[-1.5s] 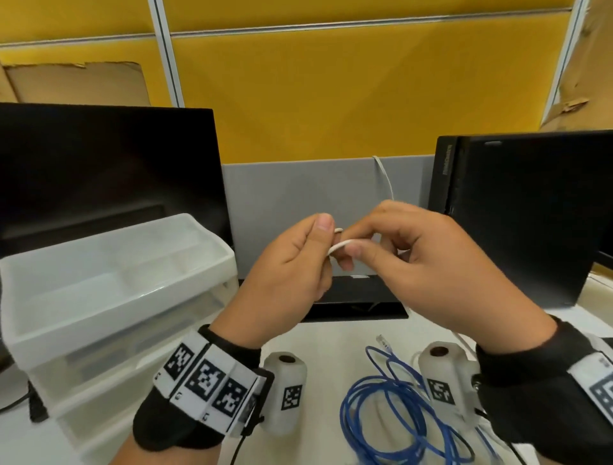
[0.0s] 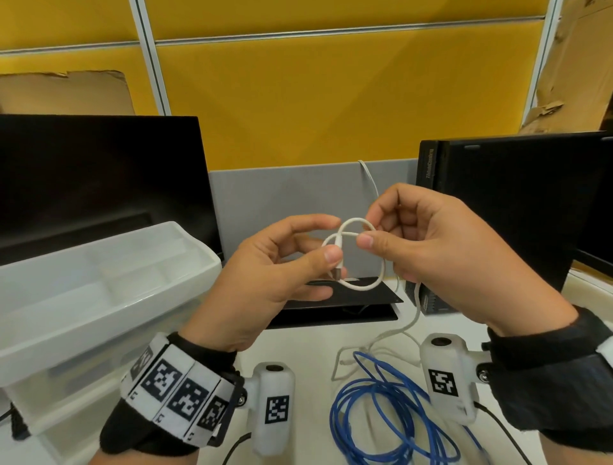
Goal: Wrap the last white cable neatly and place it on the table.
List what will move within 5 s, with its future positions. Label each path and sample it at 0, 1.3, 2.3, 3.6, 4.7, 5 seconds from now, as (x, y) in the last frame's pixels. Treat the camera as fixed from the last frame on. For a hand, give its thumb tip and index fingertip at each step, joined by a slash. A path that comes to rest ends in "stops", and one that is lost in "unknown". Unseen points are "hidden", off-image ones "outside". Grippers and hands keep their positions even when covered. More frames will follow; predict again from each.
white USB cable: (354, 253) (342, 263) (340, 263) (337, 269) (314, 236) (318, 241)
left hand: (331, 257)/(339, 228) (320, 233)/(338, 256) (325, 241)/(352, 275) (321, 237)/(321, 275) (275, 206)/(287, 228) (283, 212)/(296, 234)
right hand: (360, 240)/(366, 235) (367, 219)/(355, 220) (375, 225)/(356, 234) (364, 224)/(370, 237) (403, 201)/(395, 209) (411, 191)/(397, 201)

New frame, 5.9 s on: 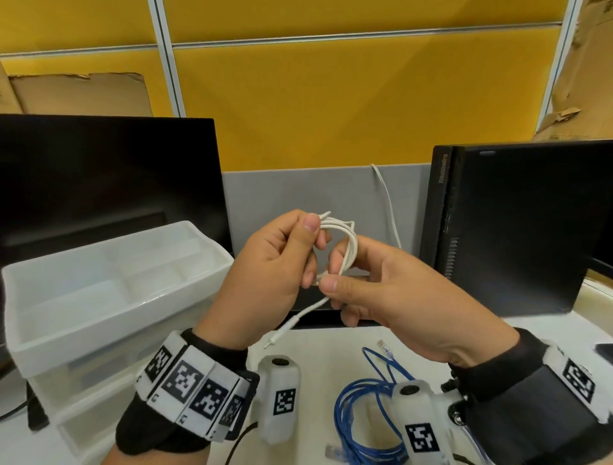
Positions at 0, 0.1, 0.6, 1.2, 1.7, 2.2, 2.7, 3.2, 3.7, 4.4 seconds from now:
white USB cable: (339, 244) (338, 243) (260, 194) (314, 219) (311, 226) (343, 299) (351, 288) (335, 249) (344, 246) (350, 268)
left hand: (311, 217)/(325, 249) (309, 214)/(321, 247) (212, 167)/(246, 193) (273, 201)/(293, 213) (272, 201)/(300, 224) (331, 235)/(345, 273) (334, 237)/(352, 276) (310, 216)/(333, 240) (321, 223)/(337, 247) (326, 238)/(338, 268)
right hand: (322, 282)/(329, 278) (326, 282)/(330, 274) (417, 216)/(408, 216) (372, 228)/(361, 220) (336, 256)/(334, 257) (333, 257)/(340, 256) (424, 183)/(413, 190) (325, 266)/(332, 243) (358, 229)/(347, 239) (383, 213)/(362, 217)

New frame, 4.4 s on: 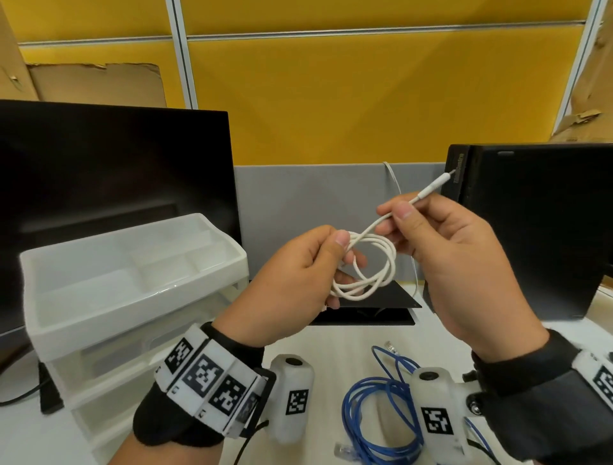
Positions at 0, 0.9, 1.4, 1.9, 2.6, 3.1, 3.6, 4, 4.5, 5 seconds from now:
white USB cable: (366, 265) (331, 236) (336, 219) (349, 239) (407, 274) (369, 249) (358, 243) (353, 242) (347, 242) (360, 250)
left hand: (342, 234)/(352, 265) (294, 210)/(313, 236) (303, 204)/(331, 216) (322, 211)/(343, 234) (348, 233)/(369, 273) (328, 214)/(332, 254) (323, 213)/(338, 243) (307, 209)/(330, 241) (317, 209)/(329, 238) (331, 224)/(341, 236)
right hand: (401, 210)/(379, 213) (382, 236)/(361, 244) (360, 245)/(345, 244) (383, 220)/(376, 216) (435, 193)/(435, 188) (363, 242)/(347, 260) (353, 254)/(349, 224) (344, 249)/(338, 227) (353, 244)/(357, 224) (371, 242)/(351, 238)

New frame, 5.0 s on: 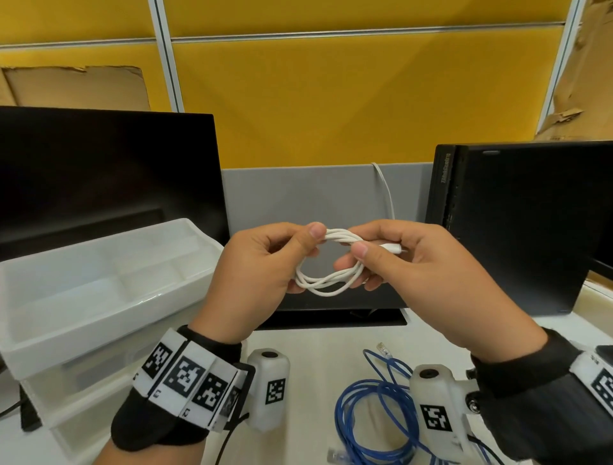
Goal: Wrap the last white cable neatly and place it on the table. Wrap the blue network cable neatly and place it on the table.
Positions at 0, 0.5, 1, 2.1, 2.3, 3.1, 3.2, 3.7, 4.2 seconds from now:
white USB cable: (331, 262) (489, 326) outside hidden hidden hidden hidden hidden hidden
blue network cable: (376, 421) (376, 421) (376, 421) (396, 438) (386, 429) (365, 395) (354, 394) (337, 387) (383, 463)
blue network cable: (389, 403) (389, 403) (389, 403) outside outside outside (433, 432) (484, 413) outside
left hand: (318, 228)/(329, 240) (382, 275)/(384, 276) outside/(582, 408) outside/(398, 464) outside/(398, 447) (354, 415)/(347, 356) (315, 410)/(332, 379) (302, 372)/(296, 371) (386, 355)/(393, 338)
right hand: (358, 245)/(338, 242) (413, 257)/(398, 262) outside outside/(406, 430) (398, 432)/(395, 429) (402, 309)/(403, 335) (440, 271)/(442, 295) (490, 266)/(485, 300) (389, 343)/(405, 379)

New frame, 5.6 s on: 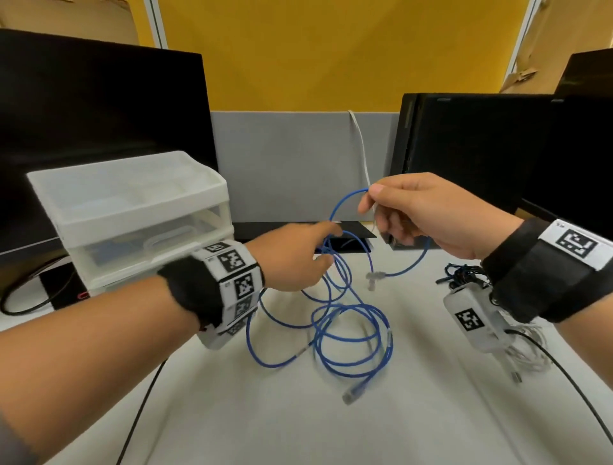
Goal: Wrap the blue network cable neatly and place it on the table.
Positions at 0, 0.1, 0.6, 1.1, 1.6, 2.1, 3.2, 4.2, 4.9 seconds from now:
blue network cable: (306, 307) (302, 306) (273, 311) (286, 301) (336, 296) (259, 170) (286, 242) (254, 286) (258, 297)
blue network cable: (352, 321) (351, 322) (345, 325) (350, 332) (366, 378) (362, 291) (332, 280) stops
left hand: (334, 253)/(341, 236) (334, 260)/(340, 249) (310, 254)/(303, 262) (305, 245)/(315, 246) (336, 160)/(354, 168) (144, 26)/(170, 40) (238, 97)/(257, 109) (226, 193)/(235, 179) (247, 270)/(242, 251)
right hand: (374, 187)/(362, 214) (382, 182)/(370, 209) (415, 190)/(400, 207) (387, 181)/(374, 207) (348, 230)/(343, 245) (424, 242)/(416, 249) (305, 290)/(309, 274) (314, 392)/(306, 394) (332, 248)/(331, 255)

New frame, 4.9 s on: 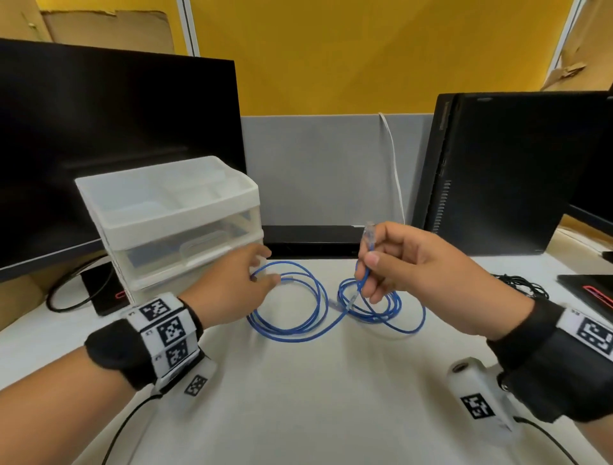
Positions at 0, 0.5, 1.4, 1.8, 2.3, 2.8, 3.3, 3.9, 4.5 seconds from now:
blue network cable: (290, 303) (330, 295) (326, 304) (323, 303) (297, 321) (358, 262) (349, 212) (358, 179) (333, 159)
left hand: (278, 275)/(272, 256) (333, 238)/(345, 243) (341, 251)/(355, 233) (353, 238)/(372, 230) (327, 226)/(321, 246) (343, 185)/(342, 204) (303, 122)/(311, 142) (331, 144)/(348, 164) (298, 133)/(302, 142)
right hand: (369, 256)/(367, 263) (370, 246)/(352, 252) (368, 250)/(357, 251) (359, 241)/(350, 237) (341, 267)/(340, 279) (364, 217)/(356, 228) (393, 235)/(382, 241) (401, 146)/(377, 141) (350, 160)/(363, 166)

